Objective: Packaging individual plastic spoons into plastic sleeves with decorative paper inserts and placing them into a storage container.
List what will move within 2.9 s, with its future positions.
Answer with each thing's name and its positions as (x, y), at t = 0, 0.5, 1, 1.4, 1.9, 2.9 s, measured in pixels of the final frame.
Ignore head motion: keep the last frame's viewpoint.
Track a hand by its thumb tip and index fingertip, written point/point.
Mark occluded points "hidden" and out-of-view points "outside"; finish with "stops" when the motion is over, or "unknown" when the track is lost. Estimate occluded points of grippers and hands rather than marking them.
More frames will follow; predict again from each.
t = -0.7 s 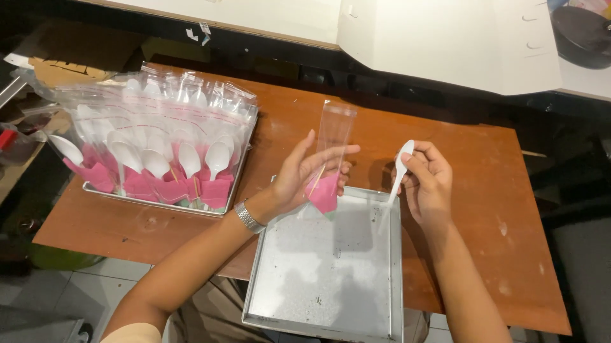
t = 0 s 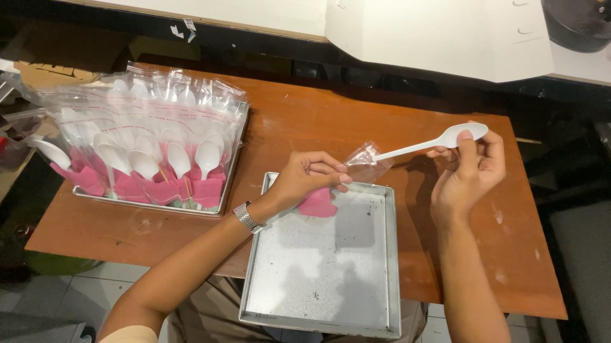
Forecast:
white plastic spoon: (432, 144) (391, 160) (369, 169) (355, 176) (336, 197) (164, 196)
clear plastic sleeve with pink paper insert: (336, 183) (336, 183) (334, 183) (333, 184) (333, 191) (159, 197)
left hand: (347, 179)/(347, 174) (343, 178)/(346, 168) (344, 176)/(345, 166) (344, 175)/(345, 167) (338, 178)/(341, 172) (158, 182)/(151, 176)
right hand: (466, 132)/(466, 131) (423, 142)/(425, 137) (397, 150)/(403, 140) (381, 154)/(386, 147) (375, 158)/(371, 165) (380, 166)/(372, 162)

